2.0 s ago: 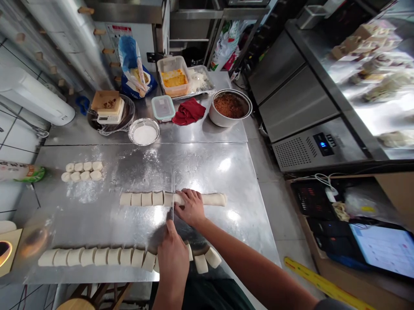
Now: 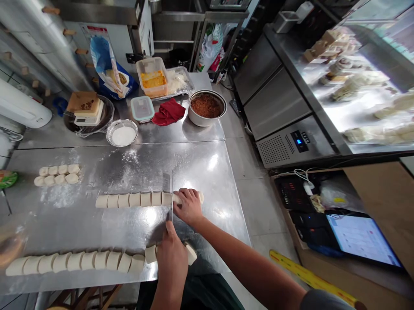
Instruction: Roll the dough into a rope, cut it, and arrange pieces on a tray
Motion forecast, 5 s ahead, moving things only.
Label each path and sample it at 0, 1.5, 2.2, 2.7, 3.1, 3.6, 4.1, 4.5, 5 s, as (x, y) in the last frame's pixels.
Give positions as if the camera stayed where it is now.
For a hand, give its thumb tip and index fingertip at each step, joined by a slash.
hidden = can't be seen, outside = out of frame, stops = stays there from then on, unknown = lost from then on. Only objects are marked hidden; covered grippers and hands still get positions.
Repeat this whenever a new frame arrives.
steel cleaver with wooden handle: (171, 196) hidden (191, 199) (176, 193) (164, 163) (161, 160) stops
right hand: (174, 202)/(174, 194) (200, 205)/(200, 191) (199, 204)/(197, 193) (203, 209)/(201, 192) (208, 208)/(201, 197) (191, 281)/(179, 255) (187, 280)/(184, 255) (177, 290)/(173, 265) (162, 288)/(161, 261)

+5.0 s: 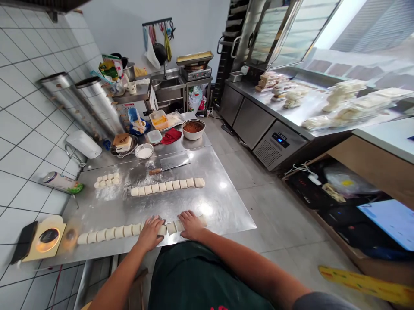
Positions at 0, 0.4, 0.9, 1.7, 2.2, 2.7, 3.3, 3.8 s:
left hand: (159, 237)/(165, 222) (159, 234)/(166, 218) (151, 235)/(154, 217) (141, 232)/(146, 221) (151, 231)/(155, 218) (162, 230)/(165, 217) (183, 229)/(186, 217) (194, 231)/(195, 216)
right hand: (182, 234)/(179, 218) (177, 235)/(172, 219) (172, 235)/(170, 217) (160, 232)/(158, 222) (161, 233)/(160, 216) (172, 230)/(169, 213) (191, 230)/(186, 219) (206, 229)/(198, 215)

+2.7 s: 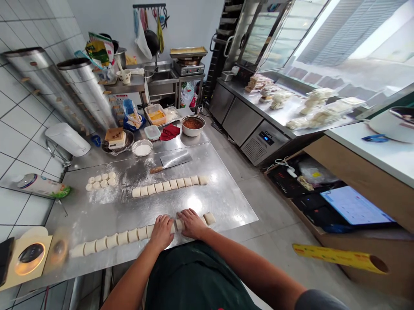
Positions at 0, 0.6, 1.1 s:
longer row of cut dough pieces: (144, 232) (146, 233) (154, 233)
left hand: (173, 233)/(175, 219) (195, 229)/(196, 217) (207, 231)/(206, 215)
right hand: (184, 232)/(178, 215) (202, 229)/(196, 218) (217, 228)/(208, 213)

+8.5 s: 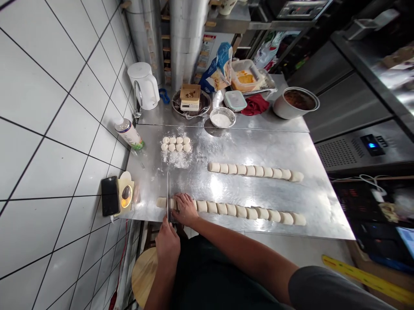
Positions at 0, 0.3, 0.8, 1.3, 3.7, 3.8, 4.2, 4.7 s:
steel cleaver with wooden handle: (168, 196) (170, 202) (173, 212) (182, 206) (210, 219) (213, 211) (217, 209) (223, 225)
right hand: (174, 211)/(173, 199) (173, 210)/(173, 200) (185, 210)/(183, 198) (185, 211)/(183, 201) (219, 216)/(215, 203) (221, 218)/(216, 205) (221, 217)/(216, 207) (231, 219)/(227, 206)

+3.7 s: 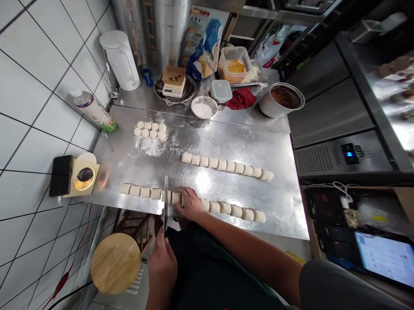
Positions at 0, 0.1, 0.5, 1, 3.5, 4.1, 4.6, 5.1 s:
steel cleaver with wooden handle: (166, 205) (170, 197) (175, 195) (178, 211) (209, 227) (224, 210) (221, 244) (240, 210)
left hand: (164, 243)/(161, 230) (169, 230)/(167, 219) (176, 226)/(173, 216) (177, 250)/(175, 236) (212, 263)/(207, 248) (230, 246)/(224, 234) (225, 283)/(217, 267) (246, 247)/(240, 235)
right hand: (177, 203)/(176, 190) (179, 205)/(177, 192) (179, 204)/(177, 194) (189, 207)/(187, 194) (212, 212)/(210, 203) (225, 219)/(223, 207) (225, 218)/(224, 206) (238, 221)/(236, 209)

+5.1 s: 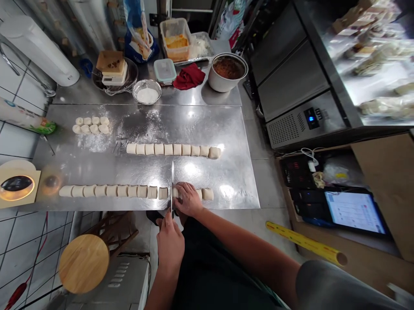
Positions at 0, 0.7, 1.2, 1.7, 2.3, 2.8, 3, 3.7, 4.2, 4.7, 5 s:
steel cleaver with wooden handle: (172, 188) (172, 215) (186, 195) (194, 198) (203, 202) (210, 200) (217, 193) (160, 175) (111, 161) (122, 131) (124, 132)
left hand: (172, 221)/(171, 211) (173, 253)/(171, 237) (187, 231)/(185, 217) unknown
right hand: (177, 199)/(174, 188) (185, 199)/(183, 187) (189, 201)/(186, 190) (201, 204)/(200, 192) (203, 203)/(201, 193) (219, 203)/(215, 191) (218, 204)/(215, 192) (232, 200)/(226, 189) (165, 163)/(163, 154) (131, 146)/(131, 137) (131, 147)/(131, 138)

